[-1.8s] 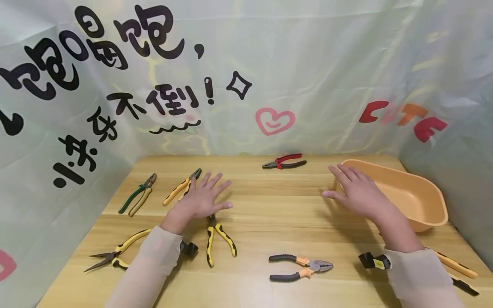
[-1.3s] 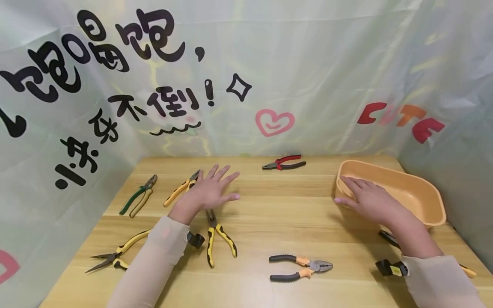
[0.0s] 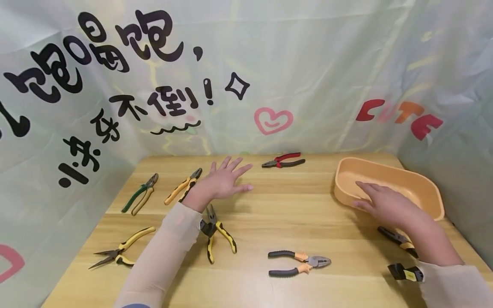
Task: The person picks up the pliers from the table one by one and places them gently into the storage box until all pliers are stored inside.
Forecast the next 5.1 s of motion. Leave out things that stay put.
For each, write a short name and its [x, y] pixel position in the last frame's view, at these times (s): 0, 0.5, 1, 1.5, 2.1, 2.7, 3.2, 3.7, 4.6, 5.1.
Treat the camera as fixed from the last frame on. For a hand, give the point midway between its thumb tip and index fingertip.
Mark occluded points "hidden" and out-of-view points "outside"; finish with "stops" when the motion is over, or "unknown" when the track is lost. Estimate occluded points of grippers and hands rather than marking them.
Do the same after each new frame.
orange plastic storage box: [388, 190] [387, 191] [387, 191] [386, 191] [382, 190] [379, 191] [380, 190] [379, 190] [368, 188] [364, 190]
left hand: [257, 176] [264, 176] [281, 175] [302, 177] [320, 179] [331, 182] [344, 183] [343, 186] [337, 179] [337, 178]
right hand: [359, 194] [362, 196] [360, 200] [357, 199] [354, 198] [352, 201] [358, 203] [356, 202] [368, 193] [381, 189]

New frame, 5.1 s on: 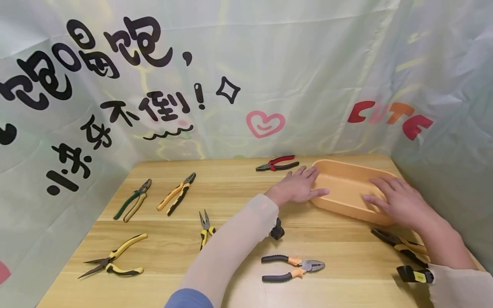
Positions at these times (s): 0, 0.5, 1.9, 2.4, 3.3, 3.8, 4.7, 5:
orange plastic storage box: [357, 191] [348, 191] [332, 192] [325, 192] [316, 192] [308, 194] [290, 193] [284, 193]
left hand: [330, 180] [321, 181] [302, 184] unknown
right hand: [373, 190] [374, 192] [367, 198] [361, 197] unknown

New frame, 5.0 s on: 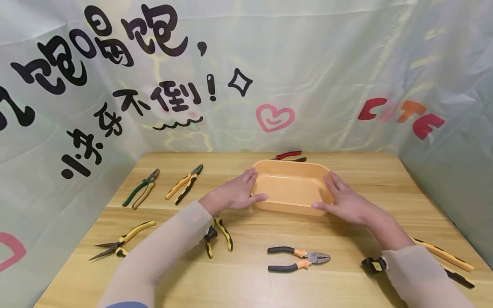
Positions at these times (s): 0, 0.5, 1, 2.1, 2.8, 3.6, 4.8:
orange plastic storage box: [292, 187] [281, 187] [270, 191] [268, 193] stops
left hand: [266, 184] [255, 185] [243, 190] [240, 195] [239, 195] unknown

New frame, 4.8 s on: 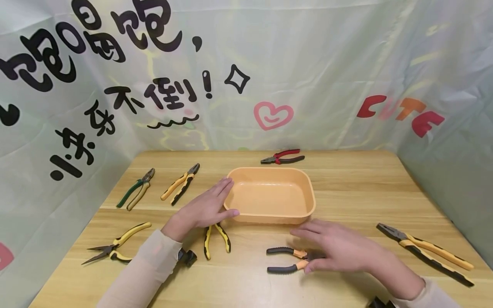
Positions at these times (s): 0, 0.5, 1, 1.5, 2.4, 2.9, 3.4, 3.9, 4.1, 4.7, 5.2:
pliers with dark gray and orange handles: [300, 259] [300, 259] [300, 259] [300, 260] [300, 250] [301, 242] [301, 228] [297, 214] [295, 208] [287, 195] [283, 189]
right hand: [302, 253] [300, 263] [303, 263] [303, 265] [304, 253] [305, 244] [305, 231] [301, 217] [299, 213] [291, 199] [287, 193]

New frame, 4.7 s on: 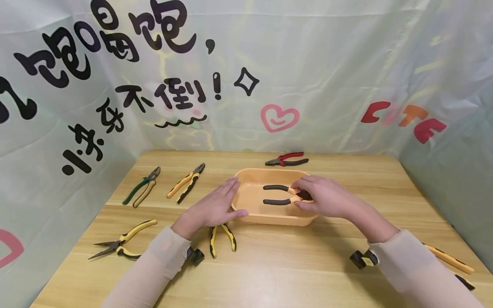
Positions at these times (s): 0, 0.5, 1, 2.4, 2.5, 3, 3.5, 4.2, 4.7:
pliers with dark gray and orange handles: [294, 195] [289, 189] [283, 185] [271, 189] stops
right hand: [298, 199] [294, 193] [287, 188] [278, 192] [278, 191] [280, 191] [279, 189] [288, 182] [298, 182]

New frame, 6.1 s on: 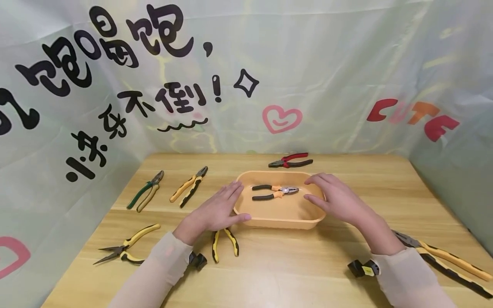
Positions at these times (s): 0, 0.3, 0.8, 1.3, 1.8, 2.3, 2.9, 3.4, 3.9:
right hand: [310, 191] [313, 190] [321, 190] [335, 196] [350, 206] [369, 218] [395, 233] [410, 242] [421, 248]

